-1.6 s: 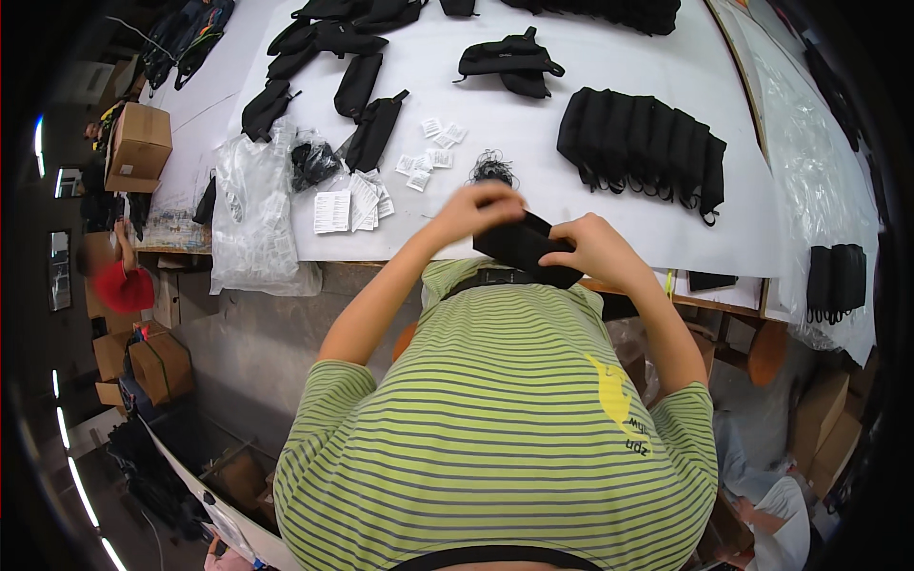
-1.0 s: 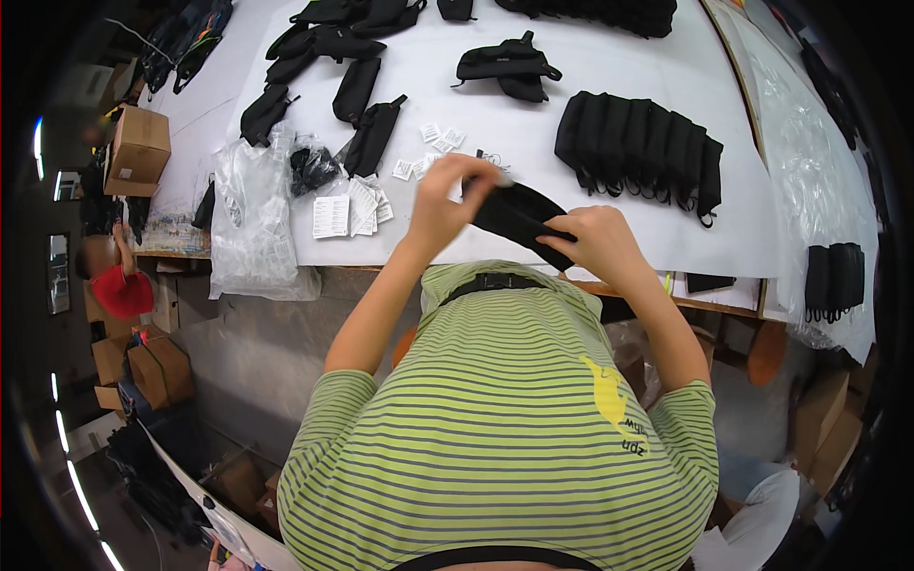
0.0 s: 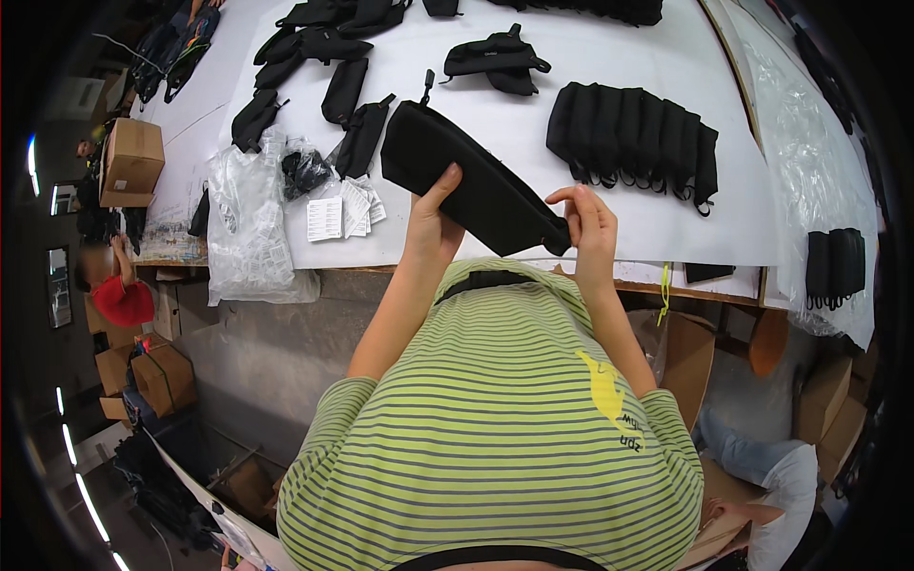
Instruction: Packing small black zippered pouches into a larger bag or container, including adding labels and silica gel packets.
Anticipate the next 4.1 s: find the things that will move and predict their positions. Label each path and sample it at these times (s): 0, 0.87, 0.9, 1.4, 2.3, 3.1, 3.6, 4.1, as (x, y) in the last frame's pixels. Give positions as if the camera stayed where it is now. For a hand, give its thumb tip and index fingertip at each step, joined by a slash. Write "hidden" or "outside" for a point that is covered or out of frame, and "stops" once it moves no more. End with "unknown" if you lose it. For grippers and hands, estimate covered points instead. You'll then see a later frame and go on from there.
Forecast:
black zippered pouch: (468, 180) (510, 212) (515, 210) (490, 193) (524, 192) (749, 154) (719, 167) (712, 166)
left hand: (453, 169)/(447, 149) (513, 188)/(511, 173) (516, 188)/(514, 174) (481, 154)/(497, 161) (464, 184)/(433, 142) (388, 232)/(358, 211) (379, 233)/(363, 217) (418, 224)/(412, 219)
right hand: (576, 188)/(549, 202) (548, 156)/(540, 131) (550, 152)/(543, 127) (531, 210)/(535, 201) (560, 208)/(551, 173) (729, 190)/(750, 176) (710, 197)/(734, 176) (589, 190)/(595, 167)

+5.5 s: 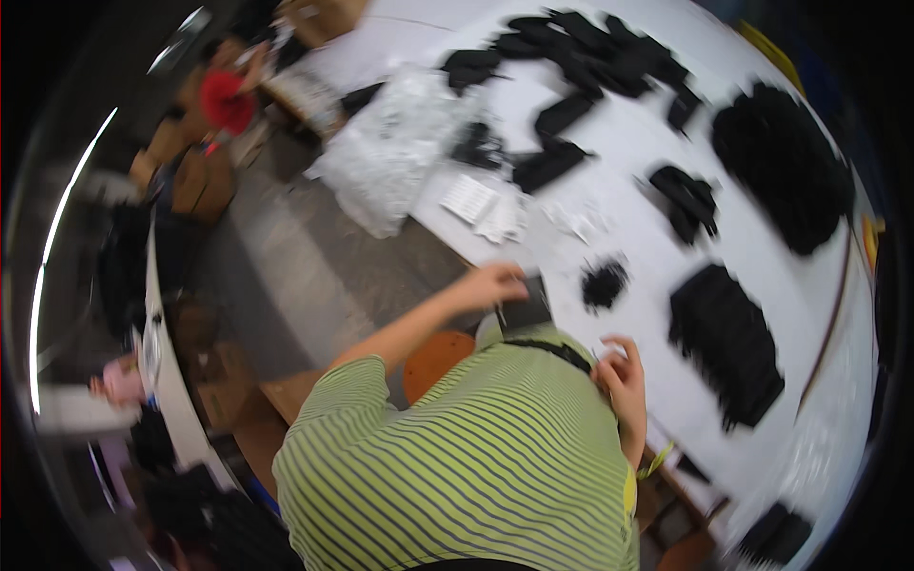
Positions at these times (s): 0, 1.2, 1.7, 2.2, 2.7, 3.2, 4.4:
black zippered pouch: (564, 114) (564, 114) (564, 114) (564, 114) (567, 122) (589, 241) (591, 269)
dark gray hang tag with string: (526, 303) (570, 320) (577, 329) (599, 331) (638, 327) (594, 297) (605, 314)
left hand: (523, 288)/(522, 282) (574, 323)/(586, 304) (587, 315)/(596, 301) (610, 277)/(607, 273) (570, 155)/(564, 152) (589, 276)/(595, 270) (591, 265)/(594, 269)
right hand: (600, 362)/(604, 342) (591, 309)/(600, 275) (603, 303)/(602, 297) (628, 298)/(621, 305) (658, 324)/(653, 323) (606, 278)/(605, 278) (614, 319)/(617, 314)

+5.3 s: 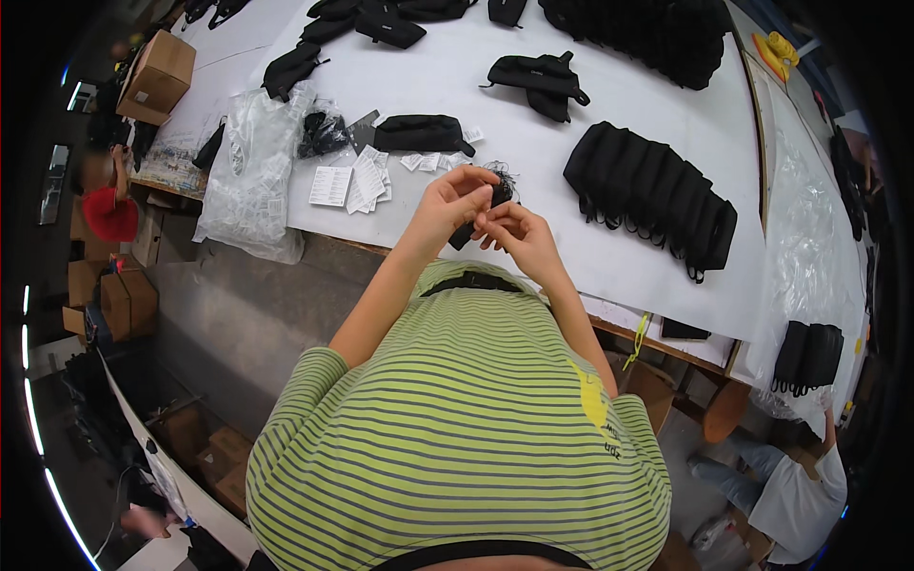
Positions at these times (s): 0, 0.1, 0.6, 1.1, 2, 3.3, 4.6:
black zippered pouch: (470, 221) (467, 224) (475, 215) (485, 248) (484, 247) (534, 206) (499, 279)
dark gray hang tag with string: (504, 208) (505, 207) (510, 199) (519, 217) (523, 252) (567, 144) hidden
left hand: (486, 189)/(492, 186) (475, 183)/(483, 175) (476, 193)/(479, 167) (505, 231)/(512, 195) (516, 226)/(512, 194) (545, 257)/(549, 240) (451, 297)/(467, 292)
right hand: (487, 224)/(486, 224) (486, 226)/(485, 229) (519, 214)/(519, 197) (529, 215)/(523, 204) (522, 218)/(521, 203) (638, 174)/(629, 131) (508, 310)/(512, 305)

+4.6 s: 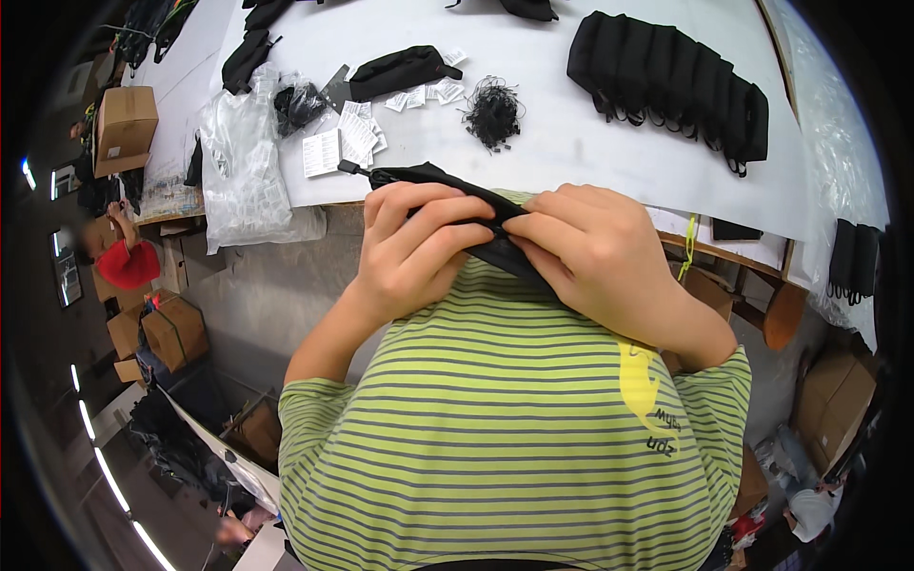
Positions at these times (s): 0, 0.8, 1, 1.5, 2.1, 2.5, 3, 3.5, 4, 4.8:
black zippered pouch: (478, 221) (482, 225) (480, 234) (499, 223) (526, 201) (526, 198) (529, 194) (526, 197) (516, 149) (529, 159)
dark gray hang tag with string: hidden (591, 211) (612, 197) (679, 117) (653, 83) (666, 74) (685, 83) (672, 87) hidden hidden
left hand: (464, 239)/(479, 230) (441, 262)/(441, 245) (438, 276)/(432, 263) (460, 247)/(456, 233) (506, 228)/(493, 205) (510, 228)/(496, 205) (511, 224)/(496, 202) (514, 223)/(499, 200) (510, 176)/(509, 157) (419, 88)/(413, 82)
right hand: (533, 241)/(536, 235) (593, 239)/(574, 184) (602, 213)/(591, 193) (687, 123)/(678, 122) (662, 76)/(651, 98) (685, 71)/(659, 87) (704, 80)/(677, 92) (687, 82)/(667, 93) (546, 153)/(563, 150) (564, 184)/(566, 169)

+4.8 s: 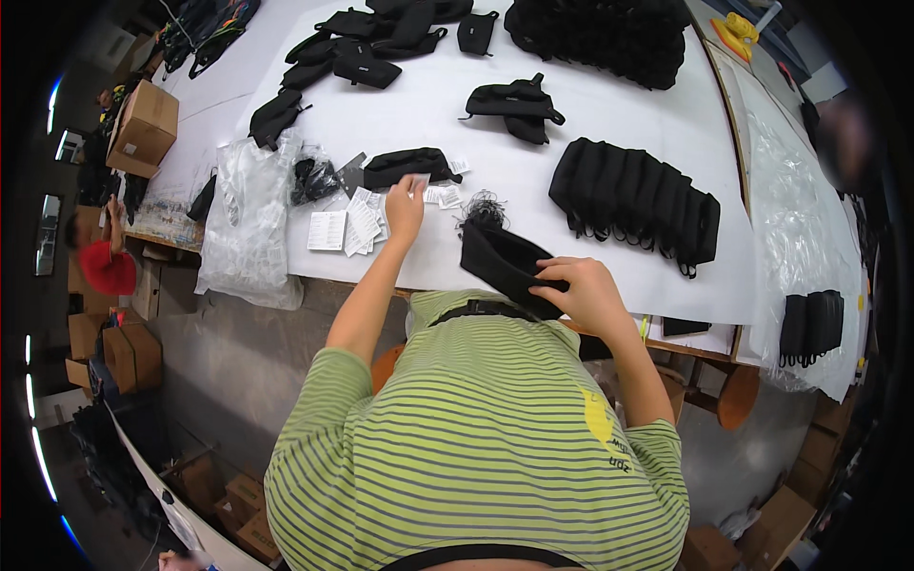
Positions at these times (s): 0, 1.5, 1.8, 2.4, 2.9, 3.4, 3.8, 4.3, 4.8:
black zippered pouch: (511, 267) (500, 229) (476, 205) (475, 206) (468, 208) (521, 223) (547, 262) (731, 208) (706, 226)
left hand: (423, 189)/(419, 183) (496, 193)/(506, 194) (456, 165)/(476, 170) (455, 163)/(478, 173) (444, 163)/(469, 169) (465, 204)/(467, 195) (476, 262)/(488, 244) (456, 232)/(458, 226) (445, 261)/(433, 239)
right hand: (537, 289)/(540, 276) (538, 212)/(541, 207) (512, 271)/(517, 263) (495, 291)/(501, 283) (495, 291)/(502, 274) (547, 252)/(531, 209) (568, 268)/(564, 244) (713, 233)/(727, 235) (688, 253)/(707, 246)

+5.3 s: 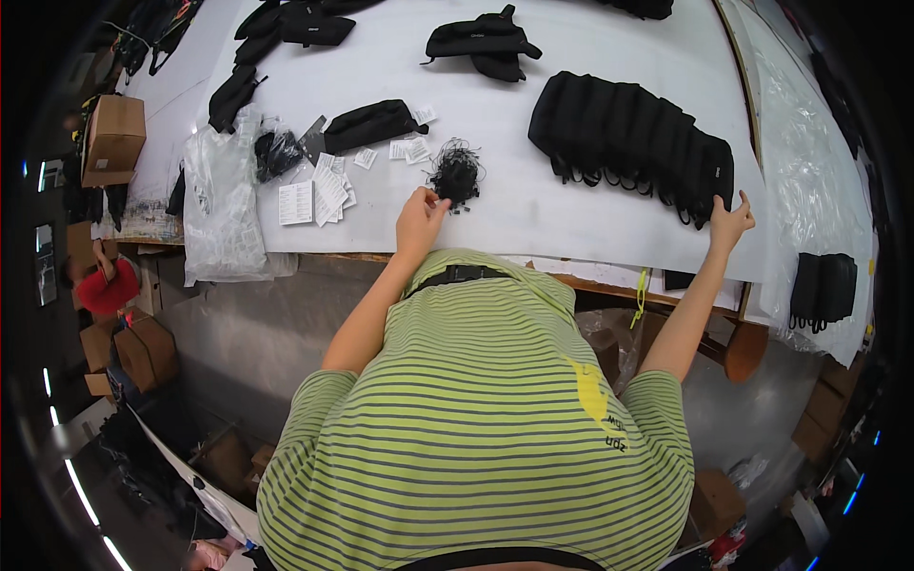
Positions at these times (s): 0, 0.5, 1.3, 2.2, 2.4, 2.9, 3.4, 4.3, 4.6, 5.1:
dark gray hang tag with string: hidden hidden hidden hidden (420, 214) (443, 227) (459, 250) (469, 240) (478, 242) (493, 219)
white printed label: hidden hidden (322, 175) (417, 201) hidden hidden hidden hidden hidden hidden
black tag string: hidden hidden (433, 171) (506, 233) (497, 216) (473, 211) (469, 206) (479, 201) (492, 202) (511, 179)
left hand: (445, 208)/(438, 207) (445, 210)/(436, 207) (337, 172)/(321, 168) (416, 220)/(411, 213) (419, 214)/(411, 197) (439, 210)/(441, 196) (459, 221)/(465, 203) (466, 209)/(471, 197) (489, 202)/(487, 204) (410, 139)/(410, 125)
right hand: (712, 196)/(739, 192) (539, 206)/(538, 193) (438, 169)/(441, 169) (505, 213)/(502, 220) (495, 207)/(493, 215) (473, 217)/(477, 215) (475, 211)/(480, 206) (484, 206)/(481, 209) (496, 208)/(490, 218) (521, 192)/(512, 205)

